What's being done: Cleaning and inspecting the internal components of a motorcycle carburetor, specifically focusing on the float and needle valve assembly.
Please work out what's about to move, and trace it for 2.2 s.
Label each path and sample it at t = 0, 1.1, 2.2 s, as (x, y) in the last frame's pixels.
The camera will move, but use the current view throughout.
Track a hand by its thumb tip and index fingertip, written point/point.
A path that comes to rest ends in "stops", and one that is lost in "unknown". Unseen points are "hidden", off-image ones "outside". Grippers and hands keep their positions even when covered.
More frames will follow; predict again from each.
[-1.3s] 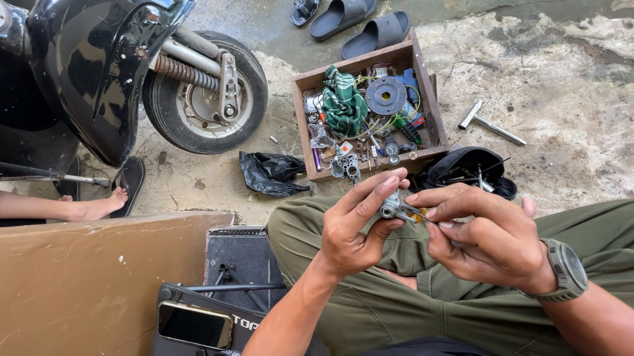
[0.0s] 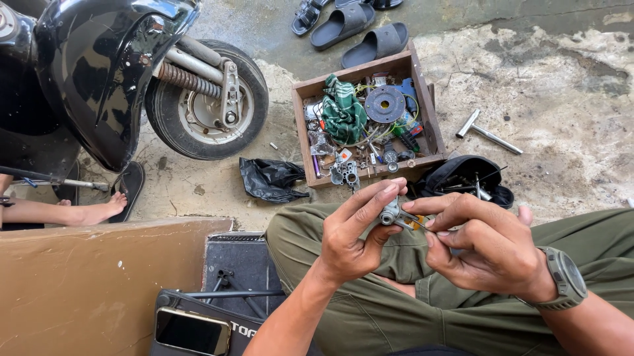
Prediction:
right hand: (431, 241)/(457, 250) (427, 238)/(445, 243) (429, 240)/(447, 243)

